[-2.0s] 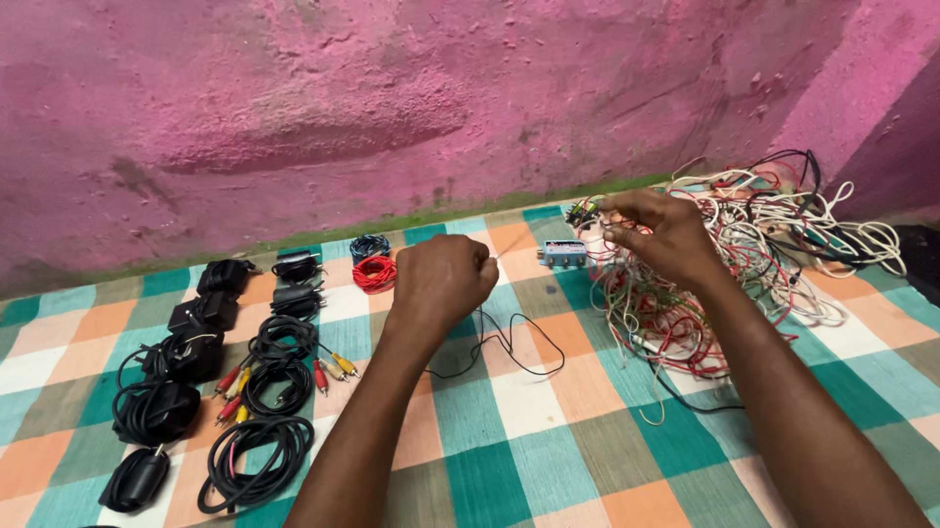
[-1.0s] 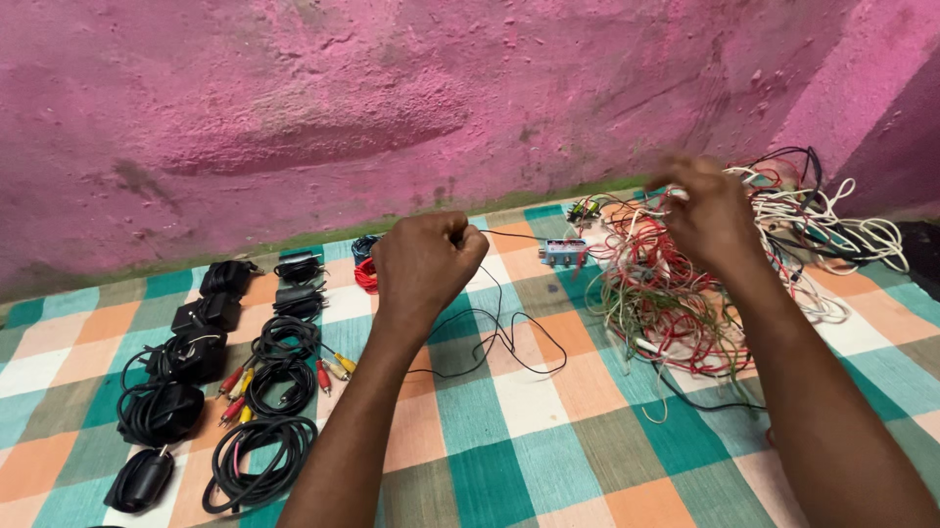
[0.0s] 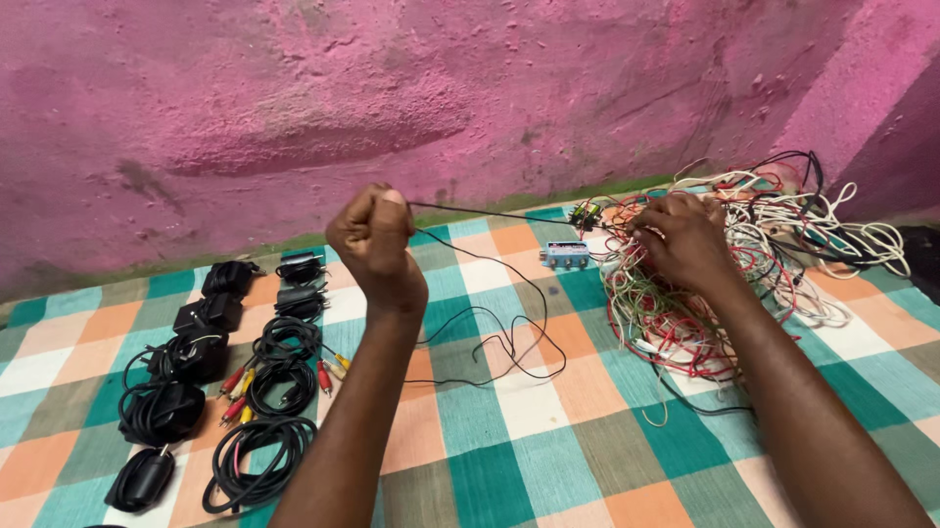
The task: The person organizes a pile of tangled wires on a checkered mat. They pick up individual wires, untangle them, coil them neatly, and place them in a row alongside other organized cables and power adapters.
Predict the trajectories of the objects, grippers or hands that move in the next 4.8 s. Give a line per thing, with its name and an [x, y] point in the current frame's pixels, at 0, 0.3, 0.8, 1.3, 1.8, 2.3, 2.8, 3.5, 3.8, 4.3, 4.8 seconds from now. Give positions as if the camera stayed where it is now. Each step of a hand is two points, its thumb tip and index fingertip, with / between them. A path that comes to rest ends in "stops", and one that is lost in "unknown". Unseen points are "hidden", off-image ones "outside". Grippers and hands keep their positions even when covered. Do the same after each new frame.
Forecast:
thin black wire: [514, 315] [511, 329] [533, 361] [506, 324] [525, 349] [505, 334] [510, 345] [507, 346] [505, 350] [499, 339] [503, 346]
left hand: [390, 199]/[392, 241] [503, 255]/[505, 259] [578, 268]/[571, 265] [511, 224]/[520, 241] [562, 302]/[555, 294] [515, 244]/[514, 244] [525, 277]/[527, 271] [527, 288]/[538, 292] [526, 284]/[528, 290] [509, 262]/[510, 260] [528, 270]/[517, 277]
right hand: [632, 235]/[634, 227] [635, 212]/[634, 206] [586, 246]/[594, 248] [637, 228]/[641, 219] [561, 235]/[552, 252] [523, 284]/[518, 292] [538, 274]/[531, 290] [552, 249]/[526, 235] [550, 264]/[530, 253] [540, 275]/[521, 278] [545, 270]/[527, 266]

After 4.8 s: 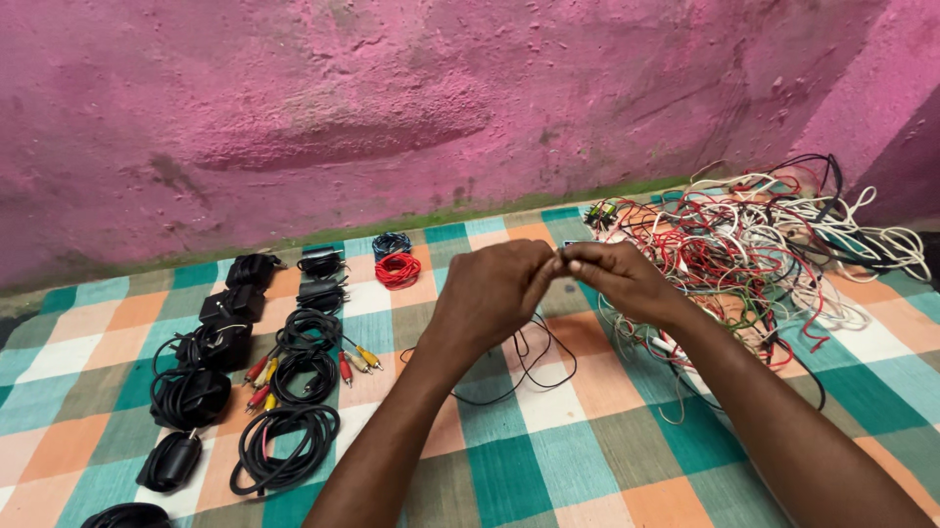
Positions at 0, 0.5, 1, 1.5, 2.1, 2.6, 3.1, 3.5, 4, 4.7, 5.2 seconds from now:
thin black wire: [526, 340] [530, 344] [522, 334] [548, 344] [528, 329] [534, 334] [577, 260] [559, 283] [588, 240] [592, 229] [554, 270]
left hand: [555, 266]/[543, 272] [551, 284]/[562, 290] [536, 257]/[524, 267] [562, 296]/[552, 305] [525, 258]/[526, 258] [533, 256]/[529, 261] [560, 296]/[564, 306] [530, 236]/[529, 255] [574, 294]/[575, 296] [560, 300]/[562, 307] [515, 253]/[517, 264]
right hand: [569, 267]/[551, 262] [587, 239]/[559, 231] [564, 292]/[546, 301] [576, 253]/[549, 239] [581, 254]/[550, 250] [562, 281]/[542, 277] [596, 235]/[572, 215] [573, 283]/[553, 299] [594, 243]/[566, 224] [599, 236]/[575, 212] [565, 279]/[545, 289]

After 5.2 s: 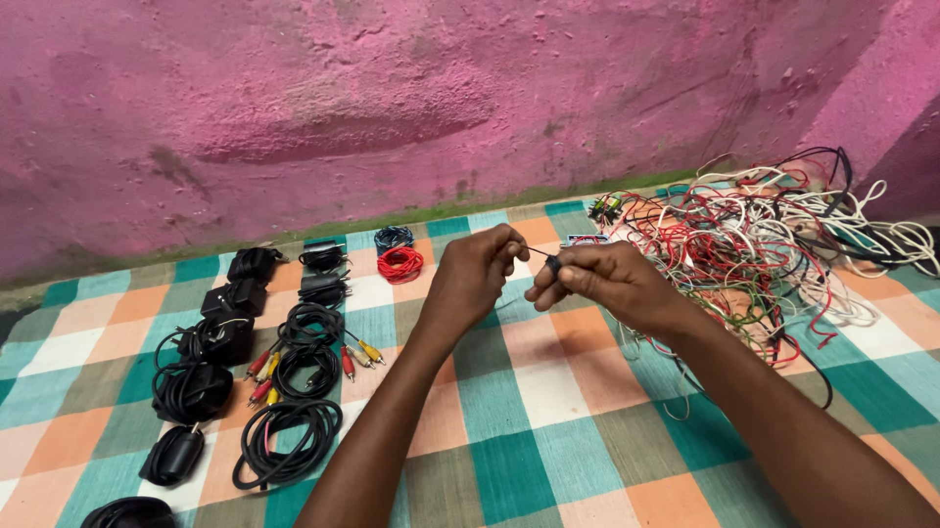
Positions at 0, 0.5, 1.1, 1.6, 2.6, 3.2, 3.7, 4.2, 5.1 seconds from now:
thin black wire: [554, 265] [572, 247] [585, 233] [551, 257] [552, 258] [556, 259] [561, 257] [546, 269] [548, 274]
left hand: [514, 248]/[516, 259] [555, 282]/[560, 280] [545, 280]/[554, 279] [541, 266]/[529, 271] [538, 268]/[536, 254] [542, 263]/[536, 257] [544, 255]/[540, 250] [540, 257]/[531, 249] [538, 262]/[535, 257]
right hand: [565, 274]/[545, 285] [580, 252]/[554, 239] [605, 229]/[572, 218] [555, 278]/[545, 273] [552, 284]/[548, 276] [550, 300]/[542, 279] [551, 295]/[545, 279] [558, 270]/[548, 241] [551, 281]/[550, 270]

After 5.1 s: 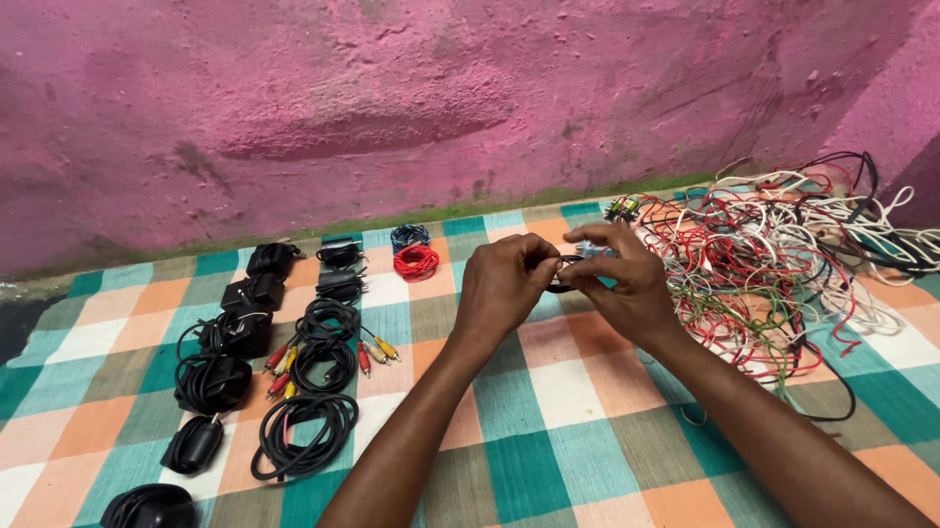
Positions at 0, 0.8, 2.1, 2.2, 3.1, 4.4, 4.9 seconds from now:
thin black wire: [566, 274] [580, 296] [554, 288] [554, 286] [566, 298] [549, 293] [545, 309]
left hand: [556, 262]/[552, 257] [566, 290]/[575, 268] [549, 267]/[548, 259] [550, 267]/[551, 261] [560, 279]/[560, 272] [540, 281]/[539, 266] [535, 297]/[541, 314]
right hand: [568, 282]/[568, 271] [583, 251]/[585, 254] [553, 286]/[559, 258] [557, 284]/[560, 262] [568, 277]/[575, 270] [555, 288]/[559, 274] [560, 314]/[554, 297]

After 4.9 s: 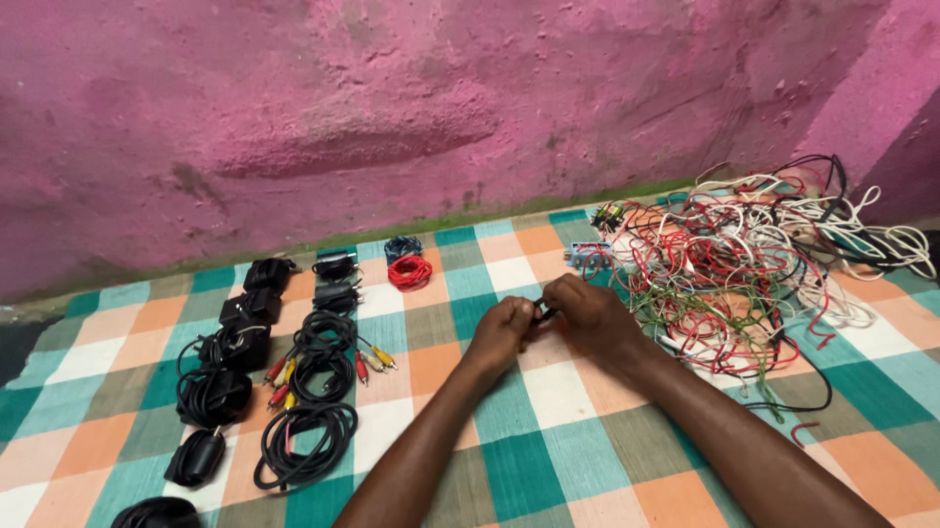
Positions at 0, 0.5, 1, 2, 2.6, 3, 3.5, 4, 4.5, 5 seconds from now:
thin black wire: [540, 312] [542, 310] [539, 316] [417, 300] [414, 306] [418, 306] stops
loose thin red wire: hidden hidden hidden hidden hidden hidden hidden [574, 231] [489, 195] [623, 214]
tangled pile of wires: [739, 270] [739, 270] [739, 270] [739, 270] [739, 270] [739, 270] [739, 270] [739, 270] [747, 269] [758, 266]
left hand: [531, 301]/[537, 317] [532, 304]/[541, 307] [526, 299]/[534, 313] [399, 289]/[402, 288] [389, 291]/[393, 288] [471, 294]/[473, 281] [601, 295]/[596, 255] [551, 224]/[560, 230] [372, 192]/[388, 197] [607, 237]/[603, 211]
right hand: [554, 317]/[549, 300] [555, 312]/[553, 298] [555, 311]/[554, 298] [435, 290]/[433, 283] [435, 293]/[433, 285] [498, 288]/[491, 277] [612, 285]/[602, 261] [592, 260]/[582, 235] [692, 210]/[688, 208] [633, 214]/[629, 203]

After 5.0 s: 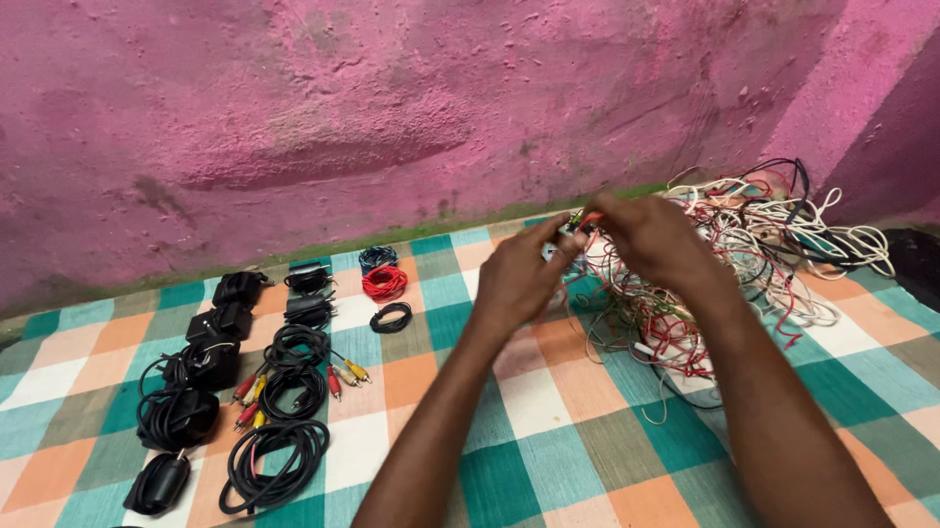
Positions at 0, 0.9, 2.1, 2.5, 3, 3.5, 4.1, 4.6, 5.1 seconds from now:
loose thin red wire: [587, 221] [502, 202] [513, 234] [510, 224] [482, 234] [517, 238] [502, 223] [541, 270] [527, 340]
left hand: [572, 245]/[568, 220] [451, 197]/[466, 206] [498, 198]/[508, 202] [459, 192]/[481, 212] [430, 183]/[452, 193] [486, 194]/[493, 192] [429, 206]/[437, 213] [502, 326]/[527, 239] [555, 247]/[563, 207]
right hand: [598, 222]/[593, 211] [622, 228]/[627, 224] [605, 234]/[586, 208] [643, 204]/[634, 204] [675, 238]/[687, 215] [530, 256]/[527, 257] [713, 151]/[685, 159] [603, 202]/[588, 198] [585, 238]/[554, 234]

